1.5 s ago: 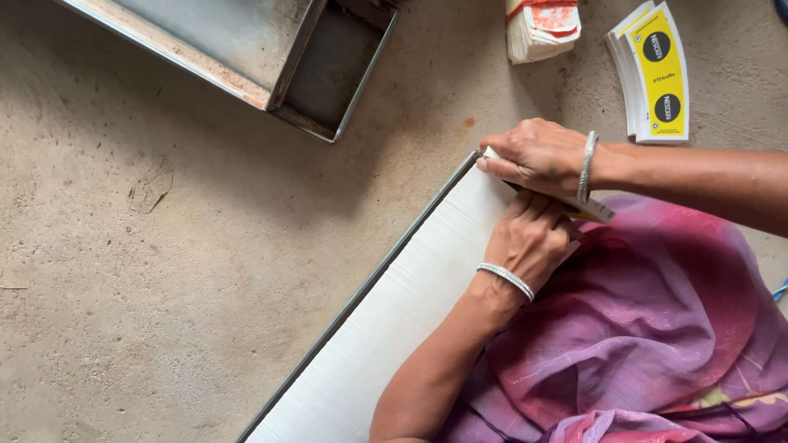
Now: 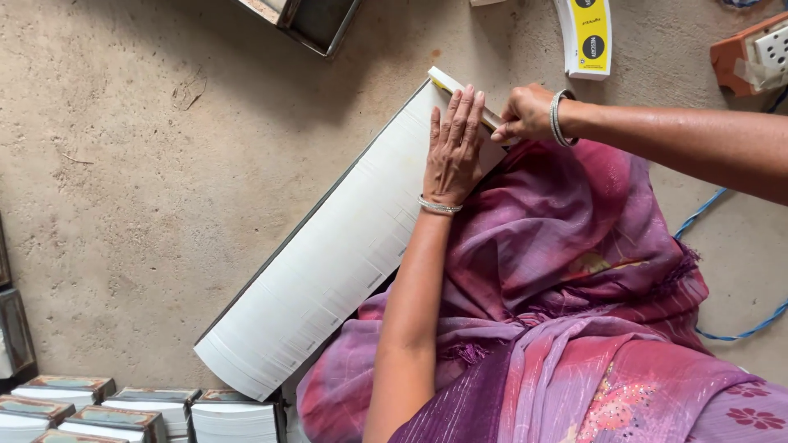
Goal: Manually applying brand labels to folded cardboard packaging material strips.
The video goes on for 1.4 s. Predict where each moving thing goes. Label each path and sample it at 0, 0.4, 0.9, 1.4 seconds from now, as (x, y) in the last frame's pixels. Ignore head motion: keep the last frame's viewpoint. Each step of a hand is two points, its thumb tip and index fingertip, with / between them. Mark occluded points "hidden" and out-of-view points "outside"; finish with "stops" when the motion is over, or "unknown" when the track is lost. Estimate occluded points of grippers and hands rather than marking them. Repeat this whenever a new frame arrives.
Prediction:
long metal tray packed with white strips: (345, 240) (345, 240) (345, 240) (355, 225)
left hand: (477, 138)/(479, 95) (475, 138)/(480, 102) (479, 151)/(474, 105) (463, 178)/(462, 124)
right hand: (495, 141)/(503, 134) (493, 148)/(505, 139) (489, 150)/(508, 145) outside

